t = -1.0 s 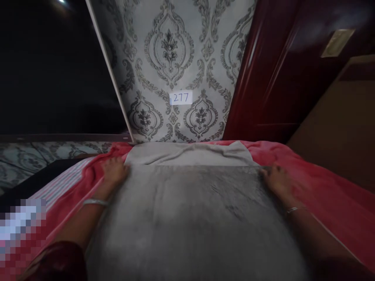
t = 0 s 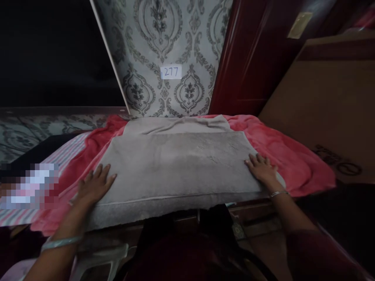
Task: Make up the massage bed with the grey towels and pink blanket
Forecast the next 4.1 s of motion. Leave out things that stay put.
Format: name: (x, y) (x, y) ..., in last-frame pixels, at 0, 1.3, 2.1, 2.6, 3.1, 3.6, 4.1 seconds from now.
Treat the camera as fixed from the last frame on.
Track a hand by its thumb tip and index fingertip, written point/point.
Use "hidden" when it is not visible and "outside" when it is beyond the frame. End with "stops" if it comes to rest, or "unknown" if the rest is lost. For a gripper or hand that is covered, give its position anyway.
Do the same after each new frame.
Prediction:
grey towel with pale border stripes: (180, 160) (180, 160) (180, 160) (180, 160) (182, 163) (184, 167) (184, 167)
left hand: (112, 174)/(107, 165) (147, 181)/(145, 168) (139, 146)/(134, 141) unknown
right hand: (246, 160)/(248, 155) (221, 145)/(222, 138) (220, 148)/(221, 142) (220, 148)/(222, 142) (221, 148)/(222, 142) (221, 147)/(223, 142) (215, 148)/(217, 142)

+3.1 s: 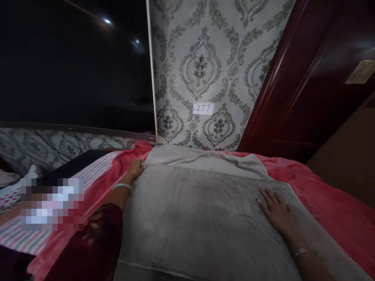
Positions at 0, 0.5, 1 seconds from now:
left hand: (144, 166)/(143, 161) (150, 180)/(149, 172) (159, 204)/(157, 188)
right hand: (259, 200)/(260, 190) (260, 200)/(261, 190) (252, 199)/(253, 190)

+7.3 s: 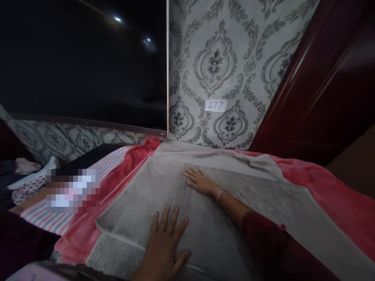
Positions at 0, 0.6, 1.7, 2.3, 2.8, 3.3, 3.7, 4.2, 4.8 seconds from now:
grey towel with pale border stripes: (223, 215) (223, 215) (223, 215) (223, 215) (223, 215) (223, 215) (217, 214) (218, 213) (238, 219)
left hand: (186, 254)/(190, 221) (186, 261)/(188, 224) (142, 214)/(141, 198) (188, 251)/(194, 223) (185, 256)/(188, 225) (89, 235)/(91, 224) (104, 224)/(98, 238) (112, 209)/(111, 218) (184, 184)/(185, 178)
right hand: (186, 182)/(183, 172) (175, 179)/(173, 169) (171, 172)/(170, 163) (197, 169)/(196, 163) (190, 196)/(189, 182) (179, 274)/(166, 243) (178, 265)/(167, 239) (176, 263)/(166, 238) (223, 181)/(208, 174)

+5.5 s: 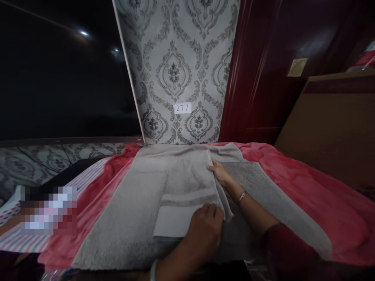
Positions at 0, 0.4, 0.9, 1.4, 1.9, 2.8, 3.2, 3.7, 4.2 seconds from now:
grey towel with pale border stripes: (220, 199) (218, 197) (218, 198) (216, 195) (211, 192) (169, 200) (170, 202) (168, 200) (167, 198)
left hand: (212, 220)/(219, 218) (226, 233)/(225, 231) (165, 203)/(162, 199) (164, 208)/(157, 201) (169, 222)/(165, 198) (102, 218)/(103, 214) (161, 223)/(157, 216) (165, 238)/(168, 220) (196, 241)/(202, 219)
right hand: (206, 170)/(201, 160) (208, 174)/(208, 171) (211, 174)/(211, 168) (195, 167)/(192, 156) (190, 168)/(189, 164) (160, 170)/(161, 166) (163, 170)/(168, 174) (188, 173)/(185, 169) (217, 186)/(217, 178)

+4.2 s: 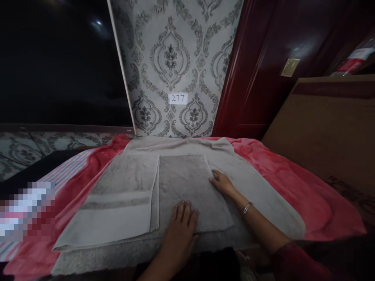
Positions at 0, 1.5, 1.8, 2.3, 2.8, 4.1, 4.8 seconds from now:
grey towel with pale border stripes: (158, 191) (131, 206) (135, 198) (133, 196) (128, 195) (164, 201) (164, 196)
left hand: (190, 233)/(196, 212) (85, 230)/(85, 230) (83, 225)/(81, 213) (79, 226)/(80, 217) (86, 209)/(85, 195) (138, 166)/(134, 167) (150, 166)/(147, 157)
right hand: (210, 179)/(210, 171) (124, 181)/(116, 176) (152, 169)/(148, 162) (158, 172)/(161, 162) (149, 185)/(159, 166) (170, 162)/(170, 160) (165, 162)/(163, 154)

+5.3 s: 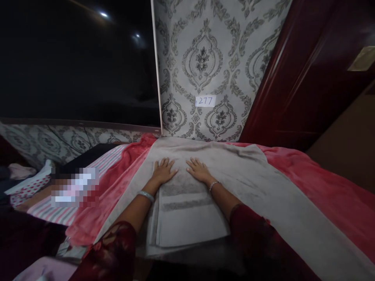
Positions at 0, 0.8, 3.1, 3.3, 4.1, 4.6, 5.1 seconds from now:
grey towel with pale border stripes: (185, 197) (187, 197) (223, 179) (355, 215) hidden hidden hidden
left hand: (176, 170)/(173, 161) (141, 231)/(163, 211) unknown
right hand: (187, 169)/(186, 162) (233, 219)/(216, 199) (286, 184)/(282, 169) unknown

